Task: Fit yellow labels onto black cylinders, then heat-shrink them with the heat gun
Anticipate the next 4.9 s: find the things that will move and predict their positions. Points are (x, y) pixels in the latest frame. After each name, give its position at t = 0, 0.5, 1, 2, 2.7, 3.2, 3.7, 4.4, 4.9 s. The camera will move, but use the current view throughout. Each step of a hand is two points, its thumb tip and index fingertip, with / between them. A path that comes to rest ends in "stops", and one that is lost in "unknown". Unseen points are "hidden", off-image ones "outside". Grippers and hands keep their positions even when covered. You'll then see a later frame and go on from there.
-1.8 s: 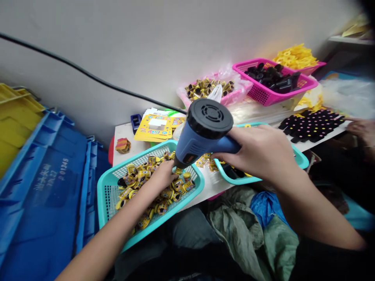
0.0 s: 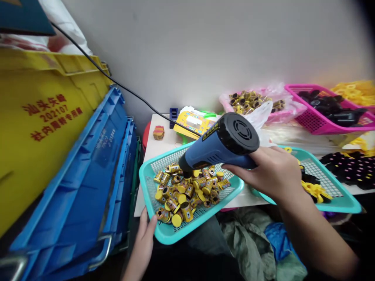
blue and black heat gun: (220, 145) (221, 148) (209, 144) (214, 141) (222, 128) (231, 128) (222, 130) (194, 115) (212, 113)
teal plastic mesh basket: (187, 190) (187, 193) (179, 198) (181, 197) (180, 193) stops
pile of yellow-labelled black cylinders: (187, 191) (187, 192) (180, 196) (181, 196) (183, 193) (183, 192) (182, 190) (181, 190) (183, 188)
left hand: (153, 211)/(150, 201) (146, 169)/(147, 168) (129, 227)/(125, 216) (149, 196)/(150, 186) (174, 172)/(170, 170) (164, 157)/(168, 152) (167, 159)/(171, 152) (149, 169)/(152, 166) (175, 154)/(172, 155)
right hand: (227, 164)/(240, 158) (230, 166)/(248, 161) (214, 166)/(231, 163) (215, 165)/(235, 162) (220, 152)/(242, 148) (228, 151)/(248, 149) (221, 154)/(243, 152) (202, 132)/(214, 122) (216, 131)/(227, 122)

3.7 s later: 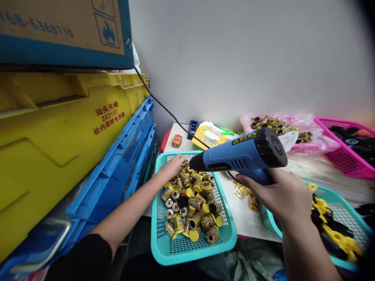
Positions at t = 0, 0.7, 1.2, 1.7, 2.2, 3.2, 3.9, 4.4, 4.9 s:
blue and black heat gun: (243, 153) (217, 134) (235, 136) (225, 144) (231, 145) (226, 151) (230, 154) (210, 156) (189, 137)
teal plastic mesh basket: (191, 205) (191, 205) (191, 205) (191, 205) (188, 207) (196, 209) (193, 195) stops
pile of yellow-labelled black cylinders: (191, 201) (191, 201) (194, 200) (197, 197) (192, 200) (197, 204) (192, 192) stops
left hand: (181, 167)/(187, 162) (166, 173)/(169, 171) (189, 164)/(187, 164) unknown
right hand: (239, 176)/(261, 178) (223, 151)/(235, 144) (236, 153)/(248, 146) (232, 163)/(242, 152) (234, 165)/(247, 157) (229, 171)/(243, 166) (232, 173)/(249, 172) (215, 176)/(227, 166) (194, 155)/(208, 145)

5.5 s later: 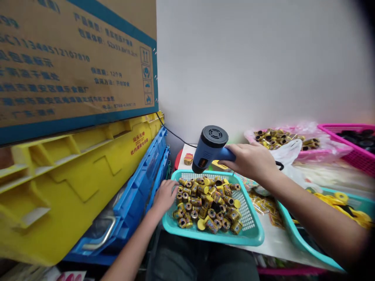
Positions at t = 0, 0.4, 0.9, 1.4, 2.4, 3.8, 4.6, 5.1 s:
blue and black heat gun: (209, 148) (228, 150) (217, 161) (200, 154) (221, 162) hidden hidden hidden
left hand: (177, 187)/(180, 186) (184, 186)/(187, 183) (188, 185)/(189, 176) (159, 217)/(159, 209) (159, 221)/(158, 216) (172, 239)/(173, 239) stops
right hand: (221, 161)/(230, 154) (240, 164)/(247, 154) (230, 177)/(242, 168) (209, 169)/(220, 161) (221, 175)/(235, 175) unknown

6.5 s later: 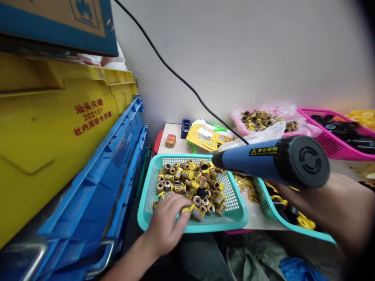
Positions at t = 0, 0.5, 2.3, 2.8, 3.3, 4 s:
blue and black heat gun: (272, 162) (278, 172) hidden hidden (275, 182) (238, 171)
left hand: (187, 214)/(192, 206) (178, 205)/(181, 187) (164, 214)/(169, 210) (164, 215)/(169, 211) (164, 215)/(169, 211) (154, 220)/(161, 215)
right hand: (273, 178)/(289, 181) (287, 195)/(297, 189) unknown

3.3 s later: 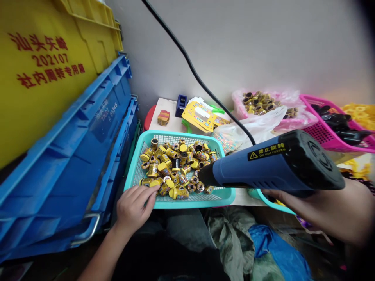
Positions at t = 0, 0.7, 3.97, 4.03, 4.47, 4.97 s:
blue and black heat gun: (272, 165) (238, 151) hidden hidden (291, 170) (283, 169)
left hand: (153, 192)/(159, 188) (142, 197)/(149, 193) (203, 184)/(204, 179) (198, 185)/(198, 180) (158, 182)/(159, 179) (157, 185)/(158, 182)
right hand: (270, 190)/(289, 189) (238, 174)/(253, 175) unknown

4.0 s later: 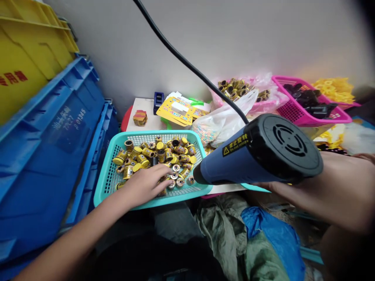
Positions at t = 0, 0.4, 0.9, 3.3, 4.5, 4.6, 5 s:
blue and black heat gun: hidden (246, 151) (240, 152) (272, 163) (272, 159) (267, 157) (256, 159)
left hand: (170, 180)/(172, 176) (126, 185)/(130, 182) (127, 188)/(131, 184) (148, 175)/(155, 170) (181, 184)/(185, 169) (172, 180)/(178, 169) (171, 160)/(176, 158)

